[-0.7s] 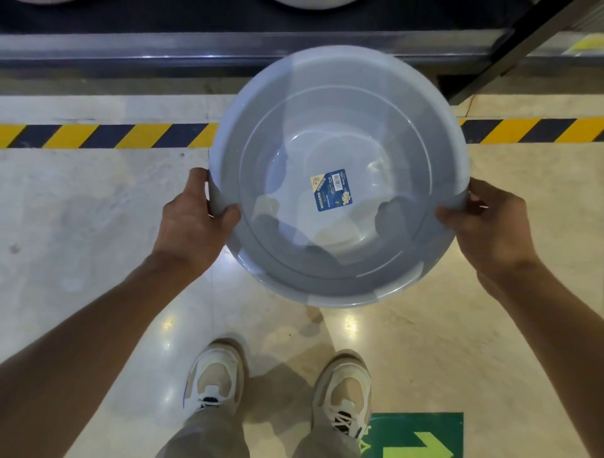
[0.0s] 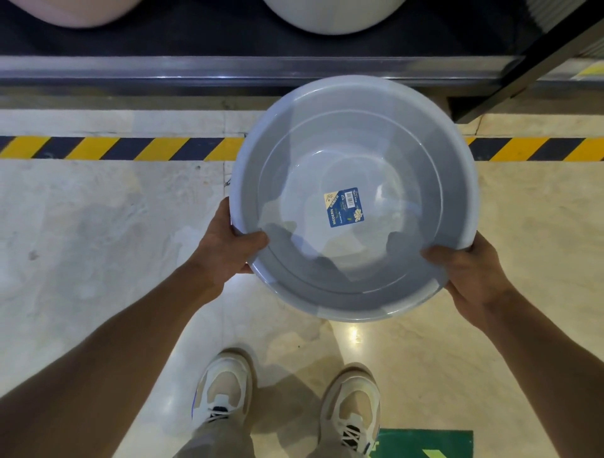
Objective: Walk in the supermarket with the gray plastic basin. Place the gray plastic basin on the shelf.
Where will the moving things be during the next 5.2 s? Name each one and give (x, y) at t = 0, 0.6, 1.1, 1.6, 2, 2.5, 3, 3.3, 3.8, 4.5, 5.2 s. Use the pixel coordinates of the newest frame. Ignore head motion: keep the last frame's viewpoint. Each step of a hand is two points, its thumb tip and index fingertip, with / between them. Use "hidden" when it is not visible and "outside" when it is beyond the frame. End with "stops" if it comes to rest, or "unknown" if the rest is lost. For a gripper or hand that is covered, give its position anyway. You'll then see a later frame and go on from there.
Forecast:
stack of gray and pink plastic basins: (353, 198) (376, 110) hidden hidden hidden hidden hidden hidden hidden hidden hidden
left hand: (271, 241)/(256, 203) outside/(11, 85) unknown
right hand: (424, 257)/(429, 224) outside unknown

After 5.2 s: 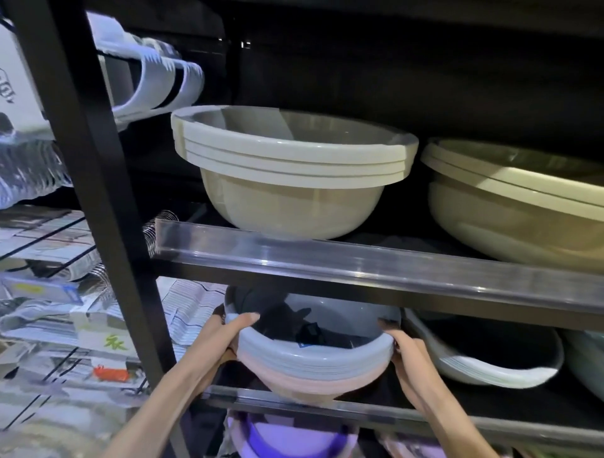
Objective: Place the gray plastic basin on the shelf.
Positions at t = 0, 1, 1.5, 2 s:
stack of gray and pink plastic basins: (311, 340) (313, 341) (312, 334) (313, 321)
left hand: (256, 318)/(244, 324) (261, 343)/(246, 323) (263, 333)/(251, 328) (268, 321)/(259, 316)
right hand: (381, 330)/(370, 336) (368, 352)/(372, 348) (365, 343)/(368, 348) (363, 325)/(367, 314)

